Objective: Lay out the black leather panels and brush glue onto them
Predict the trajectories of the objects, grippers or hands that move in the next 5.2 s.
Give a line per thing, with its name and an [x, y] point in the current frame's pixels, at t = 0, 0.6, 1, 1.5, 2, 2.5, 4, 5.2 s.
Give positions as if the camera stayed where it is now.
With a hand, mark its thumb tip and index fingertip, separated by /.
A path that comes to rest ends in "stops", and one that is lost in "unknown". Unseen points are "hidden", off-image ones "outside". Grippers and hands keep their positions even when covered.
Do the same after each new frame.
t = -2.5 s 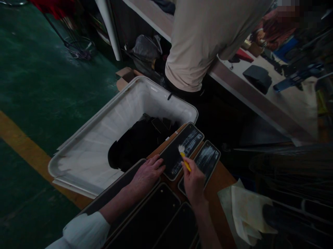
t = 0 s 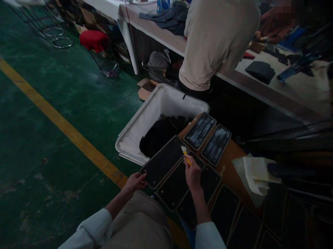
yellow-handled glue brush: [186, 156] [165, 178] [174, 157] [166, 166] [153, 174] [172, 154] [188, 195] [192, 185]
left hand: [149, 173]/[146, 176] [148, 172]/[146, 174] [146, 171]/[144, 175] [146, 172]/[144, 176] [143, 170]/[141, 175] [143, 170]/[141, 176] [162, 193]/[161, 199] [164, 195]/[161, 200]
right hand: [185, 160]/[184, 156] [166, 183]/[164, 179] [172, 162]/[171, 157] [165, 173]/[164, 169] [151, 181]/[149, 176] [175, 156]/[173, 155] [186, 203]/[185, 196] [197, 187]/[193, 185]

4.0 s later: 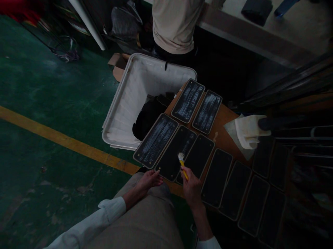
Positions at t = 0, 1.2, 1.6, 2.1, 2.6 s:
yellow-handled glue brush: [183, 166] [186, 156] [186, 144] [173, 169] [185, 138]
right hand: [182, 173]/[180, 168] [190, 157]/[187, 156] [185, 151]/[182, 147] [178, 170]/[174, 169] [184, 144]/[182, 140]

